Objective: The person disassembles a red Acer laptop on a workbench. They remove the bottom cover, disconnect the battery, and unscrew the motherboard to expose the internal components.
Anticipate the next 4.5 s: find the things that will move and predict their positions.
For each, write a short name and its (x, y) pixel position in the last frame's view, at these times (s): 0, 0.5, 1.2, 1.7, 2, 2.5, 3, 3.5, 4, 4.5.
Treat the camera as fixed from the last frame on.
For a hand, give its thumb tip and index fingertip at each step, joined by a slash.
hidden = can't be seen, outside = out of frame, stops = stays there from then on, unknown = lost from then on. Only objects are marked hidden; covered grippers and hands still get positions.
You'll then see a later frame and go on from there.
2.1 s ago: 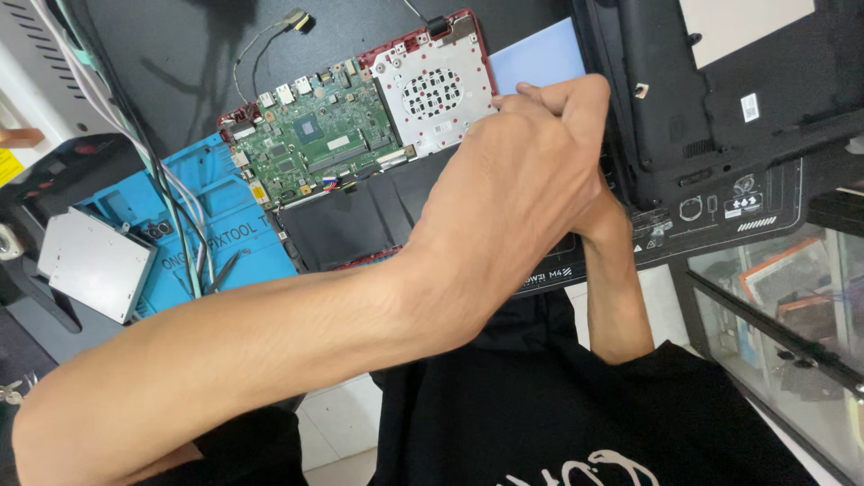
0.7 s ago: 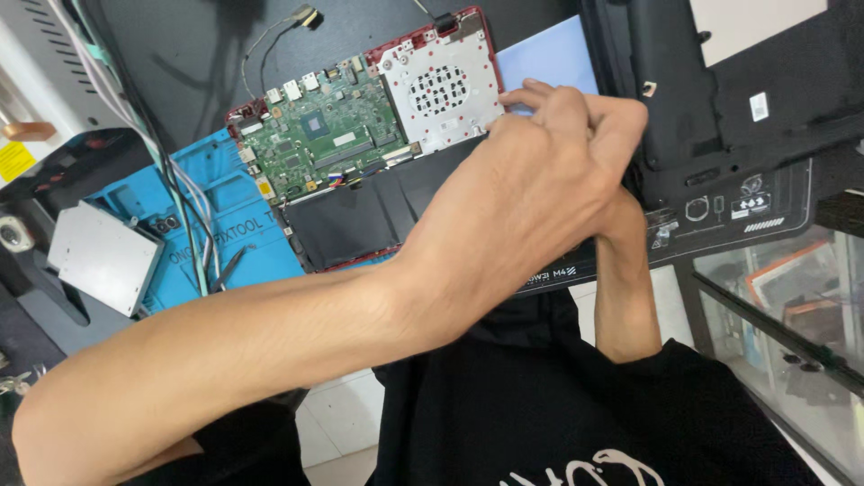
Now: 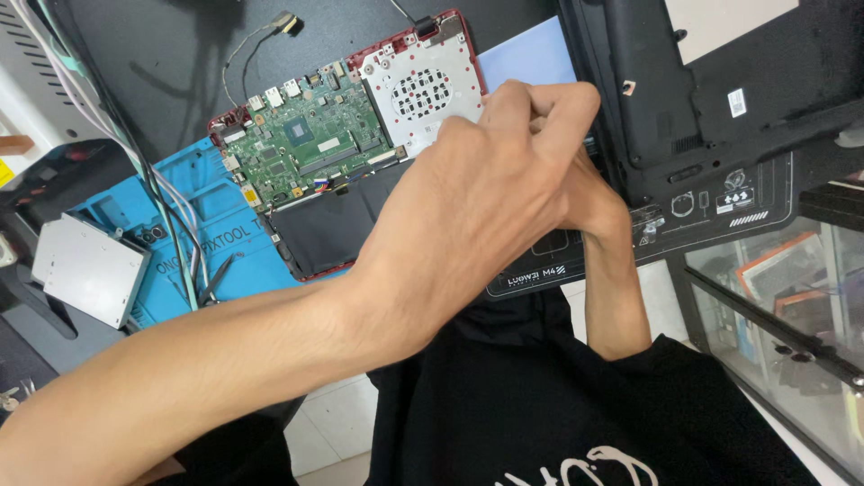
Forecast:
black-handled screwdriver: hidden hidden (402, 187) (362, 256) (351, 281) (257, 295) (259, 291) (238, 243) stops
flat black laptop battery: (337, 223) (337, 223) (337, 223) (337, 223) (337, 223) (337, 223) (337, 223) (322, 247) (338, 251) (363, 242)
left hand: (484, 142)/(478, 147) (482, 139)/(474, 156) (348, 220)/(353, 194) (317, 283)/(307, 273) (323, 298)/(316, 290) (252, 325)/(252, 321) (259, 316)/(253, 323) (326, 275)/(267, 248) (296, 266)/(282, 250) (282, 261)/(262, 246)
right hand: (509, 182)/(523, 112) (506, 189)/(520, 117) (487, 183)/(485, 144) (446, 230)/(438, 211) (392, 277)/(361, 243) (343, 230)/(318, 193) (402, 269)/(363, 185) (421, 266)/(384, 177) (439, 226)/(438, 173) (481, 192)/(482, 167)

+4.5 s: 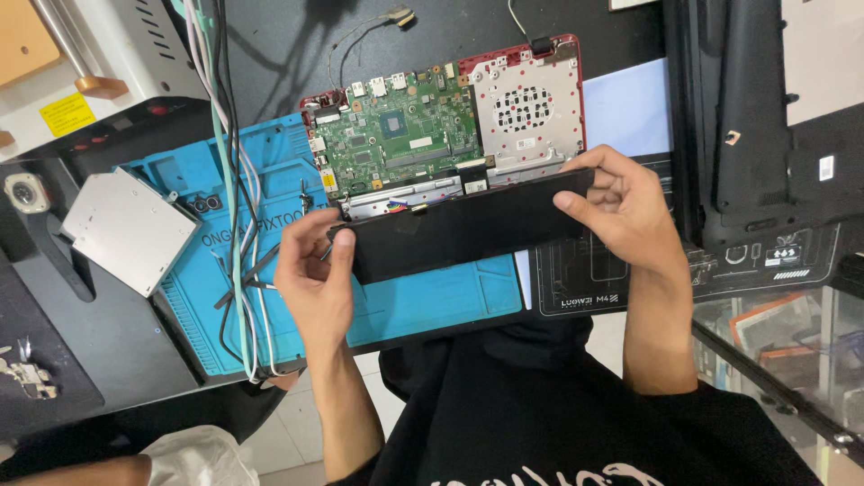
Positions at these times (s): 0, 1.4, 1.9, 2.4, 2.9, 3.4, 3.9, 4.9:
black-handled screwdriver: (306, 203) (306, 203) (306, 203) (306, 203) (306, 203) (292, 244) (351, 233) (431, 202)
flat black laptop battery: (462, 227) hidden (834, 144) outside stops

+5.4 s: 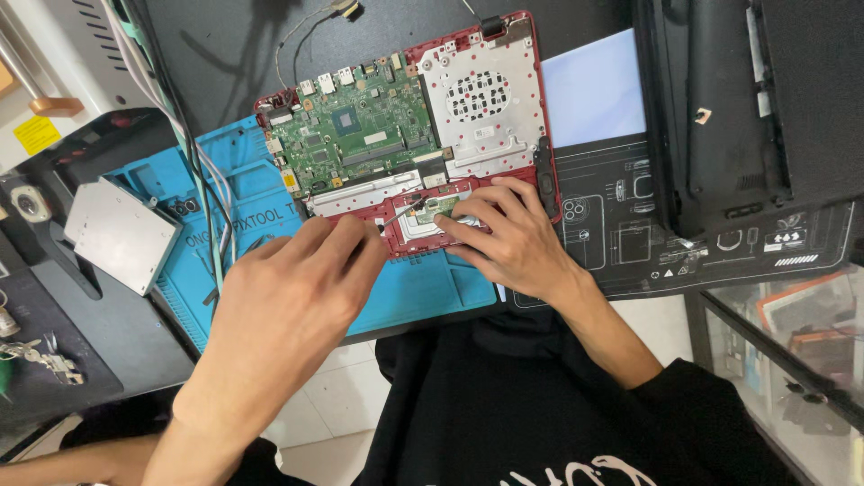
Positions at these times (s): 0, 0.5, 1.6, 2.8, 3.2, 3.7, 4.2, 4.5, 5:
left hand: (347, 279)/(364, 250) (375, 281)/(385, 255) (389, 252)/(378, 254) (408, 236)/(391, 224) (399, 244)/(383, 235) (400, 247)/(386, 236) (409, 241)/(401, 221) (404, 245)/(391, 230) (394, 251)/(383, 238)
right hand: (453, 252)/(441, 221) (453, 250)/(442, 220) (459, 246)/(452, 224) stops

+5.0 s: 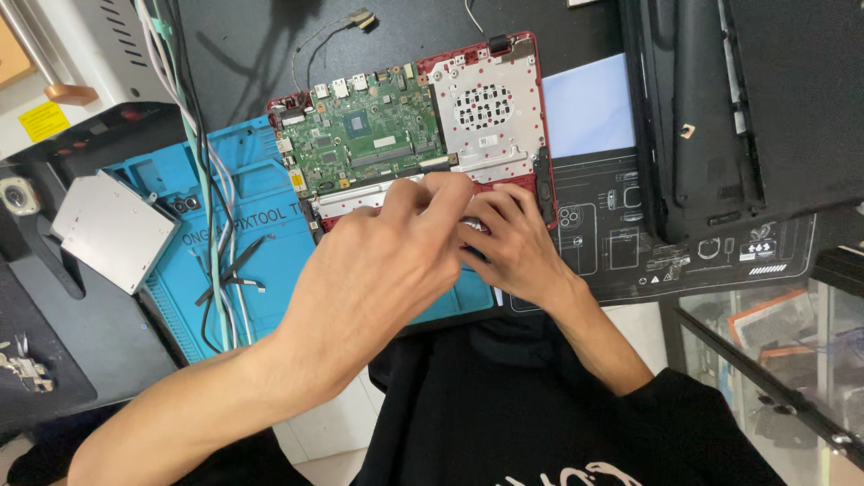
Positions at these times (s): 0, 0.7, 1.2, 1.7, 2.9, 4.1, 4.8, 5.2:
black-handled screwdriver: hidden hidden hidden hidden (369, 253) (285, 264) (279, 253) (279, 253)
small black speaker with white plug: (313, 225) (313, 225) (313, 225) (313, 225) (313, 225) (313, 225) (313, 225) (312, 260)
left hand: (400, 247)/(391, 234) (406, 248)/(396, 231) (404, 244)/(390, 229) (370, 245)/(373, 220) (340, 272)/(321, 261) (290, 286)/(277, 293) (332, 271)/(314, 270) (335, 267)/(318, 267)
right hand: (460, 251)/(456, 229) (463, 251)/(457, 230) (456, 252)/(450, 226) (453, 257)/(443, 221) (454, 231)/(450, 216) (433, 273)/(431, 252) (413, 279)/(408, 262) (375, 264)/(360, 241)

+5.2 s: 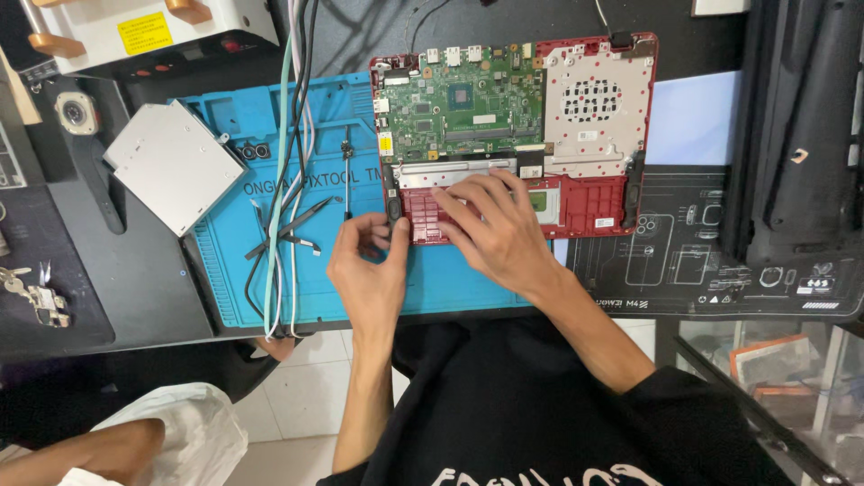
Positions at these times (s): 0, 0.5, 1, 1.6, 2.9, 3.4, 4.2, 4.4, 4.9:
left hand: (403, 222)/(384, 219) (394, 226)/(390, 221) (396, 219)/(389, 216) (403, 176)/(397, 162) (401, 173)/(399, 167) (402, 179)/(398, 170) (396, 182)/(397, 172) (365, 187)/(378, 166) (388, 201)/(383, 188)
right hand: (446, 226)/(441, 198) (442, 206)/(431, 193) (432, 205)/(424, 189) (425, 200)/(413, 166) (426, 204)/(411, 169) (422, 204)/(412, 172) (426, 206)/(412, 175) (426, 207)/(416, 182) (426, 210)/(413, 196)

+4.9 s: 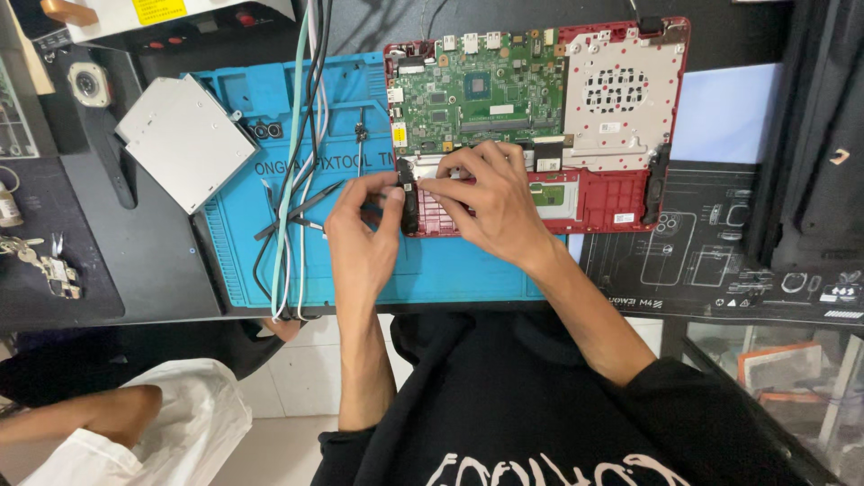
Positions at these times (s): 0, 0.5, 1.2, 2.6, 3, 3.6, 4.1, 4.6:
small black speaker with white plug: (408, 197) (406, 201) (409, 194) (462, 200) (463, 224) (501, 253) (491, 271) (516, 297)
left hand: (398, 191)/(393, 177) (401, 191)/(400, 192) (404, 187)/(409, 182) (455, 201)/(461, 198) (454, 225)/(460, 220) (496, 250)/(497, 243) (492, 253)/(490, 255) (521, 276)/(515, 280)
right hand: (436, 201)/(423, 186) (438, 198)/(433, 185) (517, 195)/(516, 173) (546, 188)/(554, 175) (566, 183)/(579, 163) (578, 174)/(597, 157) (603, 182)/(628, 172) (659, 186)/(675, 185)

